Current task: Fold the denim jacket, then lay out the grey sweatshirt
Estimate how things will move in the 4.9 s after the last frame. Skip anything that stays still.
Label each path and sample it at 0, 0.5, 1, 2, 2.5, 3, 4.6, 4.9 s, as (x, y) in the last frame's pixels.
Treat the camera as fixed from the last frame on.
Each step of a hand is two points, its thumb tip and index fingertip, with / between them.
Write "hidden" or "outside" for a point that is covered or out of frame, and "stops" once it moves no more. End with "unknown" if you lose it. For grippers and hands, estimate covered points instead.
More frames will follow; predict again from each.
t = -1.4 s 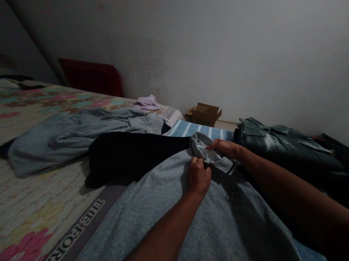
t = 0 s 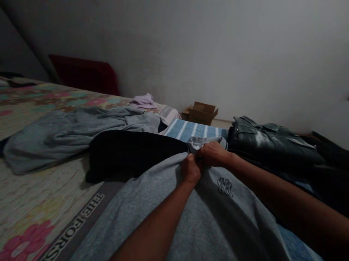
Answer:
grey sweatshirt with chest logo: (191, 210) (191, 214) (194, 218) (194, 221) (195, 222) (201, 237) (198, 224) (198, 223)
left hand: (202, 160)/(199, 162) (200, 160)/(199, 161) (201, 159)/(197, 155) (203, 161)/(202, 158) (203, 161)/(202, 160) (205, 162)/(204, 161) (205, 164)/(205, 161) (208, 258)/outside

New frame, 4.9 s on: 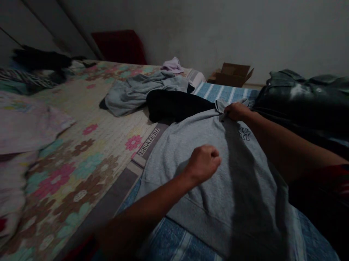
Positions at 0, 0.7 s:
left hand: (218, 156)/(219, 159) (196, 242)/(184, 229)

